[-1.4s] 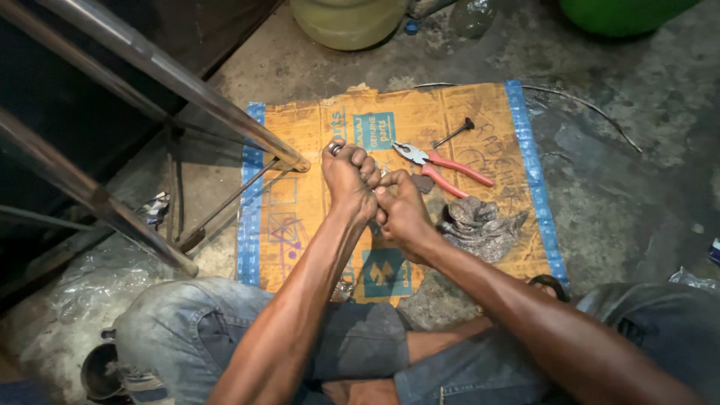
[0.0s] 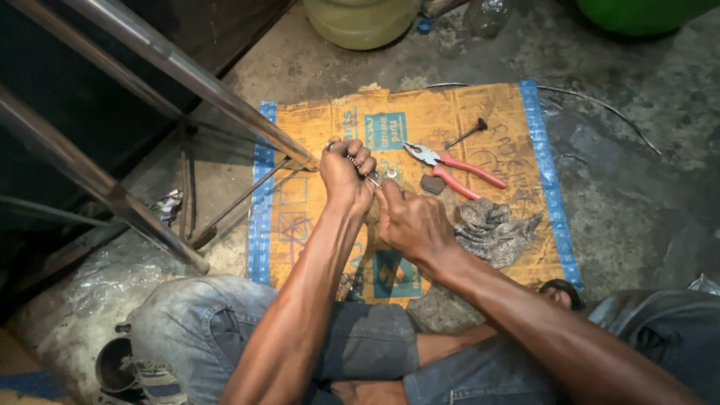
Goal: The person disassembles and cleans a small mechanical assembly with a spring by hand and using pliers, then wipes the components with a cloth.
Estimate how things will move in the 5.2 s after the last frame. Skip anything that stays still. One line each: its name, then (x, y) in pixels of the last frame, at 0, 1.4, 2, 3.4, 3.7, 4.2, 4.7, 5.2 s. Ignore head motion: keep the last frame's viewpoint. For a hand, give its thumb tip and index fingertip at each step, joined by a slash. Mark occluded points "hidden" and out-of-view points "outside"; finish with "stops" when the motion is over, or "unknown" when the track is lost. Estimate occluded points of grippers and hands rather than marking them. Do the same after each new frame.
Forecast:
small metal piston: (349, 158) (348, 165) (349, 164) (329, 147) (330, 146) (334, 146) (342, 146) (334, 151)
small green-handled screwdriver: (375, 183) (372, 183) (372, 182) (376, 186) (388, 197) (389, 200) (390, 204) (398, 205)
right hand: (381, 195)/(389, 196) (377, 195)/(382, 187) (382, 201)/(382, 183) (384, 181)/(382, 201) (390, 187)/(386, 202) (384, 188)/(387, 208) (388, 191)/(390, 207) (378, 192)/(383, 192)

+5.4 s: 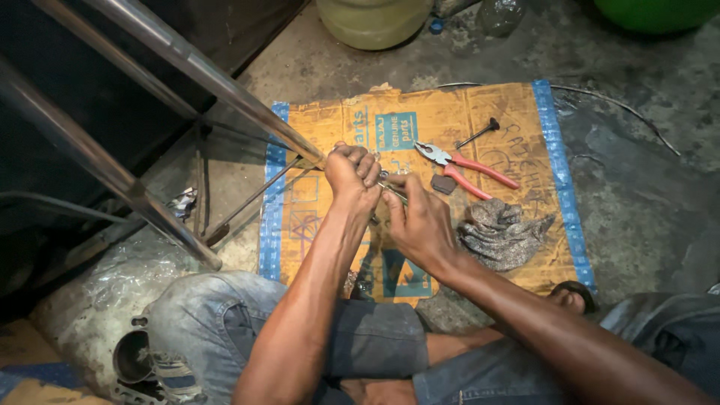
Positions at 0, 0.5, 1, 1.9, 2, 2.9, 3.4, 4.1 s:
small metal piston: (342, 147) (342, 146) (344, 143) (346, 144) (345, 143) (360, 164) (360, 167) hidden
small green-handled screwdriver: (396, 195) (393, 192) (391, 190) (397, 200) (397, 199) (383, 184) stops
left hand: (349, 146)/(343, 144) (357, 144)/(349, 140) (363, 141)/(352, 135) (363, 139)/(355, 137) (363, 141)/(354, 137) (359, 151)/(348, 148) (359, 145)/(350, 142) (357, 143)/(344, 132)
right hand: (388, 194)/(394, 182) (393, 191)/(395, 196) (398, 189)/(397, 202) (397, 181)/(394, 203) (396, 182)/(392, 203) (386, 194)/(395, 192) (387, 194)/(397, 194) (390, 187)/(399, 185)

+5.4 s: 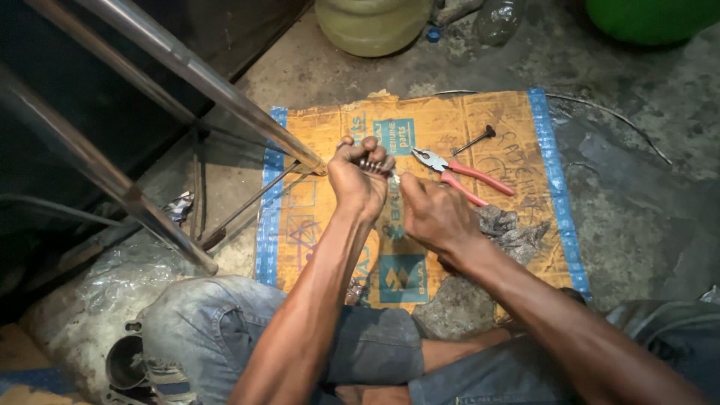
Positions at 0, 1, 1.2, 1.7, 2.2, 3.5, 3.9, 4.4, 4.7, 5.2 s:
metal coil spring: (370, 165) (355, 166) (353, 167) (363, 171) (358, 164) hidden hidden (358, 170) (369, 177) (379, 179)
small metal piston: (369, 165) (354, 165) (352, 166) (362, 170) (355, 162) (349, 150) (344, 149) (368, 175) (376, 180) (379, 179)
small green-handled screwdriver: hidden (396, 194) (394, 194) (399, 196) (398, 191) hidden hidden (417, 180) (424, 184) (416, 188)
left hand: (362, 149)/(348, 140) (351, 150)/(345, 154) (347, 151)/(351, 152) (351, 145)/(346, 149) (343, 138)/(345, 147) (366, 150)/(356, 143) (364, 150)/(352, 141) (348, 148)/(351, 157) (348, 154)/(355, 162) (365, 157)/(384, 162)
right hand: (411, 194)/(413, 192) (393, 195)/(402, 191) (390, 194)/(393, 188) (392, 196)/(398, 191) (395, 193)/(398, 187) (395, 195)/(402, 192) (398, 193)/(405, 192) (411, 188)/(417, 183) (389, 198)/(395, 184) (392, 193)/(392, 177)

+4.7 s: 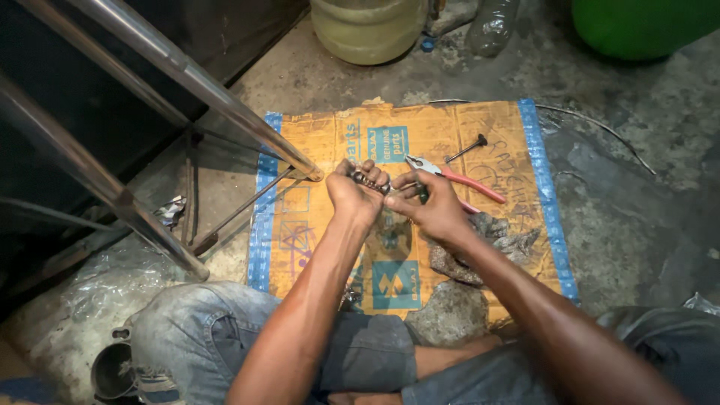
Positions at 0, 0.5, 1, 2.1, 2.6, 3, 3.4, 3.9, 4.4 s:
metal coil spring: (367, 181) (377, 183) (386, 189) (388, 198) hidden hidden hidden (370, 182) (369, 184)
small green-handled screwdriver: (421, 189) (414, 192) (417, 196) (423, 187) (405, 199) (391, 209) (381, 198) (384, 194) (400, 192)
left hand: (346, 158)/(353, 166) (363, 162)/(382, 167) (387, 167)/(373, 162) (390, 174)/(378, 164) (354, 157)/(346, 152) (360, 160)/(352, 154) (366, 159)/(354, 155) (367, 155)/(356, 155) (365, 152)/(354, 151)
right hand: (387, 202)/(393, 189) (389, 197)/(389, 181) (395, 199)/(401, 192) (404, 198)/(416, 183) (398, 207)/(388, 181) (395, 212)/(397, 201) (390, 212)/(392, 206) (393, 203)/(394, 200) (393, 206)/(397, 201)

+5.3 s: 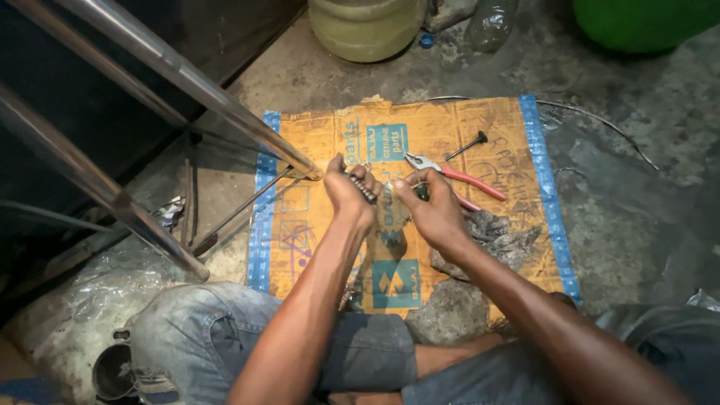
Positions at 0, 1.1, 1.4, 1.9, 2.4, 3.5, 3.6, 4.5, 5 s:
metal coil spring: (363, 189) (415, 190) (415, 192) (415, 192) (415, 192) hidden hidden hidden hidden
small metal piston: (362, 188) (399, 197) (399, 197) (399, 197) (399, 197) hidden hidden hidden hidden
small green-handled screwdriver: (421, 190) (436, 184) (448, 180) (443, 185) (446, 198) (433, 165) (437, 164) stops
dirty grey rag: (495, 242) (495, 242) (495, 242) (495, 242) (479, 269) (421, 229) (422, 228) (414, 220) (418, 226)
small dark ring seal: hidden hidden (371, 186) (371, 186) (383, 181) (405, 177) (410, 180) hidden hidden
left hand: (337, 158)/(347, 168) (391, 181)/(377, 182) (358, 181)/(344, 185) (354, 197)/(349, 192) (376, 179)/(370, 164) (405, 178)/(384, 149) (409, 177)/(386, 149) (407, 169)/(412, 170) (417, 174)/(420, 174)
right hand: (394, 181)/(404, 184) (423, 197)/(432, 193) (434, 181)/(442, 179) (431, 189)/(443, 185) (447, 224)/(456, 214) (411, 169)/(418, 179) (415, 166)/(417, 177) (415, 165)/(415, 169) (418, 153)/(420, 163)

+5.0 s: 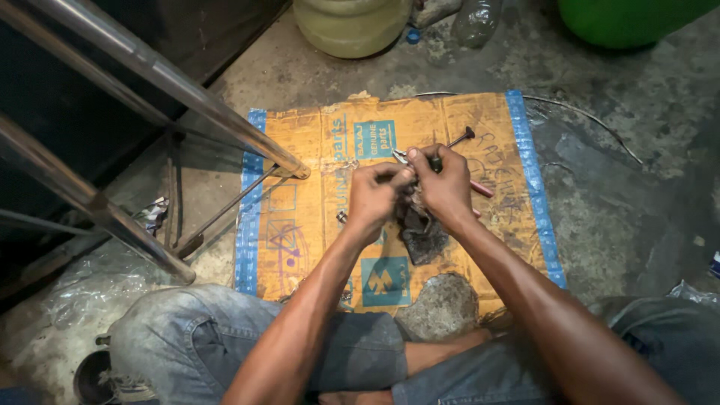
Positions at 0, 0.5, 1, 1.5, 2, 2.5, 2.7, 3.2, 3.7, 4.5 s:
small green-handled screwdriver: (434, 162) (424, 167) (428, 167) (431, 166) (436, 161) (440, 162) (438, 161) hidden hidden (437, 178)
left hand: (411, 173)/(413, 172) (395, 168)/(399, 170) (390, 166)/(398, 167) (397, 177)/(402, 161) (399, 180)/(403, 171) (400, 179)/(403, 171) (401, 179)/(398, 177) (400, 171)/(398, 177) (396, 168)/(397, 171) (393, 186)/(396, 180)
right hand: (411, 151)/(414, 161) (405, 170)/(409, 169) (401, 180)/(401, 177) (407, 173)/(409, 166) (405, 181)/(407, 167) (404, 178)/(407, 167) (407, 174)/(404, 168) (403, 176)/(404, 188) (405, 187)/(406, 194) (416, 206)/(420, 184)

